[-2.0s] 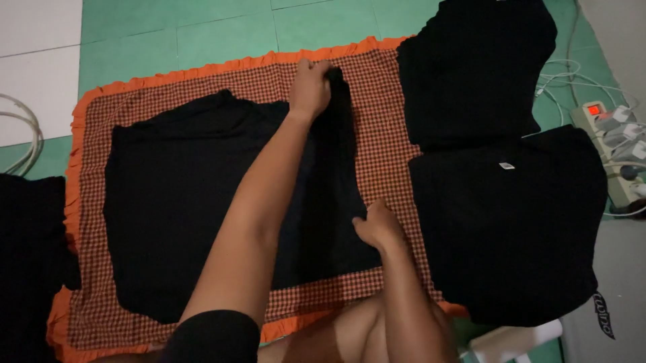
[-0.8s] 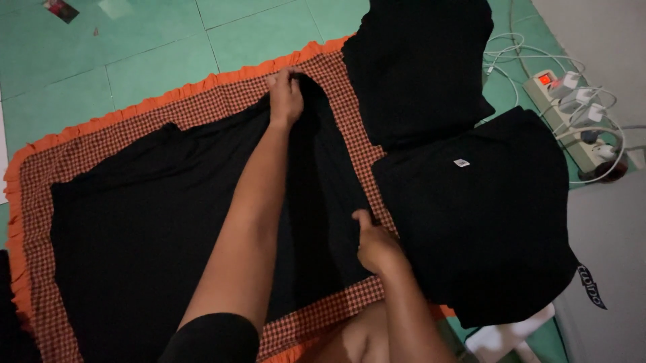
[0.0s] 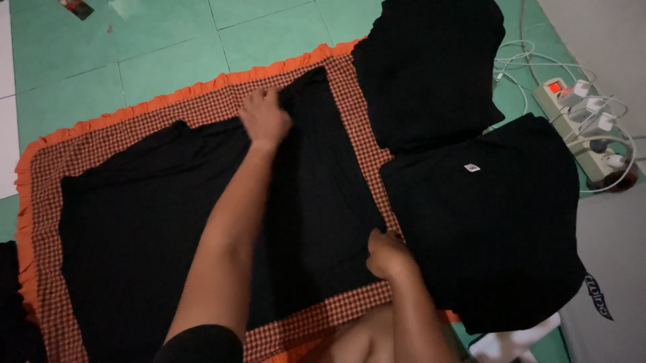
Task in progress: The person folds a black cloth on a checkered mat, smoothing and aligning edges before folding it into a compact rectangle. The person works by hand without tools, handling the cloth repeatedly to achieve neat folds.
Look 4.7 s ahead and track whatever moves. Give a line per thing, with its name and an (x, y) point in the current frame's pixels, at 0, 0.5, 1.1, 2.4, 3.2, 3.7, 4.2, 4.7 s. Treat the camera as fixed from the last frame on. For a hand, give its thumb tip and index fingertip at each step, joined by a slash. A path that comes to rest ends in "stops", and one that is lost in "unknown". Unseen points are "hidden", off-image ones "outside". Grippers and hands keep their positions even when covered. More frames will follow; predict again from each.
black T-shirt: (222, 222) (228, 216) (228, 222) (216, 245) (230, 225) (213, 230) (195, 233) (202, 235)
left hand: (278, 110)/(277, 93) (219, 96)/(220, 94) (269, 305)/(260, 283) (171, 341)/(166, 305) (105, 308)/(101, 310) (85, 307)/(81, 300) (75, 314)/(70, 303) (81, 313)/(71, 307)
right hand: (375, 255)/(379, 236) (369, 262)/(379, 235) (375, 259)/(375, 233) (324, 289)/(341, 234) (261, 262)/(257, 234) (89, 222)/(73, 215) (79, 186)/(77, 187) (64, 198)/(42, 195)

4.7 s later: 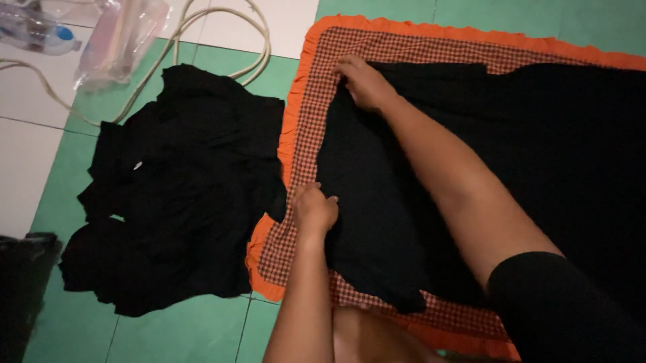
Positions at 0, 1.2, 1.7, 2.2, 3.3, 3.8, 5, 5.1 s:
black T-shirt: (485, 192) (491, 195) (488, 193) (489, 193) (486, 189) (487, 189) (464, 187) (468, 182)
left hand: (333, 198)/(315, 185) (398, 220)/(384, 178) (397, 219)/(382, 176) (396, 219)/(382, 177) (396, 218)/(382, 176) (396, 218)/(382, 176) (420, 192)/(395, 155) (466, 165)/(456, 126)
right hand: (346, 83)/(333, 71) (412, 71)/(394, 52) (401, 71)/(393, 47) (417, 40)/(413, 38) (372, 78)/(368, 72) (384, 80)/(370, 40) (626, 96)/(632, 77) (636, 96)/outside

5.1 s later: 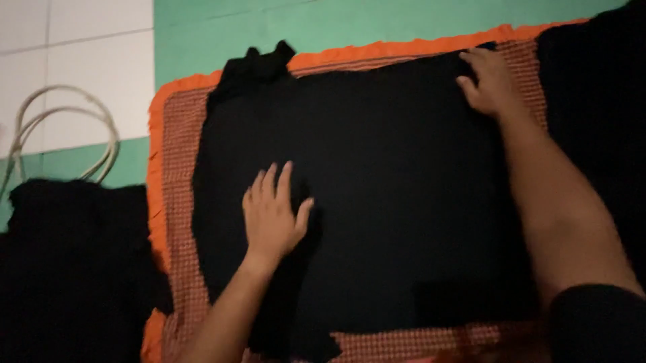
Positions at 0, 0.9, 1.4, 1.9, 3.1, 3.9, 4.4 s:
black T-shirt: (355, 197) (368, 189) (378, 196) (381, 218) (384, 255) (356, 231) (368, 239)
left hand: (310, 200)/(288, 165) (380, 116)/(359, 73) (435, 277)/(424, 222) (438, 315)/(430, 260) (349, 333)/(335, 303) (223, 312)/(203, 278) (308, 342)/(310, 297)
right hand: (459, 79)/(461, 53) (467, 92)/(480, 54) (488, 189)/(513, 150) (506, 288)/(517, 218) (475, 311)/(476, 273) (269, 354)/(251, 344) (478, 292)/(475, 252)

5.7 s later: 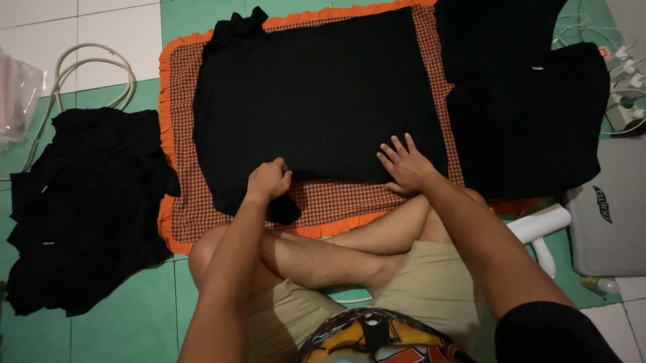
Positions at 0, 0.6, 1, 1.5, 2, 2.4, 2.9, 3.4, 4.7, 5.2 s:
black T-shirt: (318, 106) (316, 102) (317, 100) (316, 97) (309, 86) (310, 78) (311, 73) (310, 71) (312, 74) (294, 82)
left hand: (290, 173)/(284, 172) (292, 178)/(286, 173) (276, 185)/(272, 179) (264, 167)/(269, 162) (265, 142)/(269, 143) (261, 136)/(268, 141) (260, 118)/(262, 115) (262, 116)/(262, 108) (255, 119)/(252, 112) (205, 148)/(210, 146)
right hand: (385, 187)/(380, 155) (421, 150)/(422, 149) (431, 147)/(431, 148) (440, 122)/(437, 123) (438, 101)/(433, 96) (434, 90)/(421, 94) (430, 94)/(419, 90) (421, 95)/(418, 82) (350, 132)/(349, 108) (262, 180)/(248, 150)

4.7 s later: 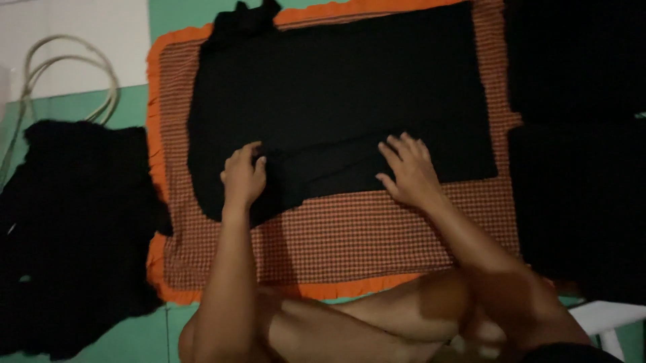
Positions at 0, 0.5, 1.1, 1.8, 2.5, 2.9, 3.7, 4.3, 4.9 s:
black T-shirt: (338, 109) (323, 117) (311, 119) (312, 119) (295, 121) (308, 115) stops
left hand: (262, 158)/(259, 146) (201, 190)/(207, 184) (204, 180)/(200, 167) (212, 187)/(219, 182) (187, 168)/(203, 190) (201, 180)/(202, 175) (195, 179)/(200, 178) (194, 178)/(199, 177) (195, 179)/(195, 176)
right hand: (380, 176)/(380, 145) (269, 224)/(253, 190) (261, 212)/(254, 195) (264, 210)/(255, 191) (222, 98)/(216, 87) (216, 86)/(206, 92) (255, 101)/(225, 84) (262, 100)/(232, 77) (258, 81)/(205, 62)

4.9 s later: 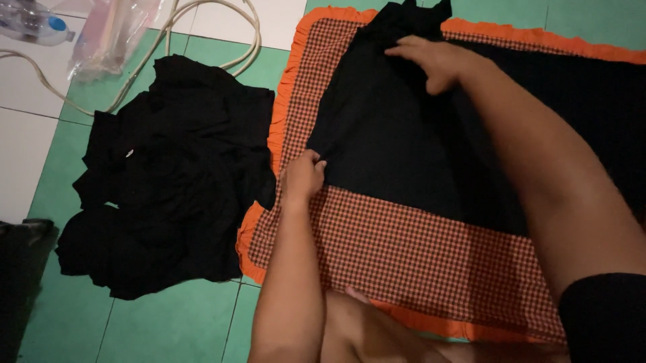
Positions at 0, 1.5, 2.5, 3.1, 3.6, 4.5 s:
left hand: (322, 162)/(317, 159) (311, 158)/(307, 160) (324, 153)/(313, 155) (311, 152)/(302, 158) (311, 158)/(303, 162) (364, 153)/(360, 138)
right hand: (436, 85)/(388, 50) (455, 76)/(412, 31) (438, 80)/(394, 39) (432, 78)/(390, 35) (431, 77)/(396, 31) (592, 155)/(594, 131)

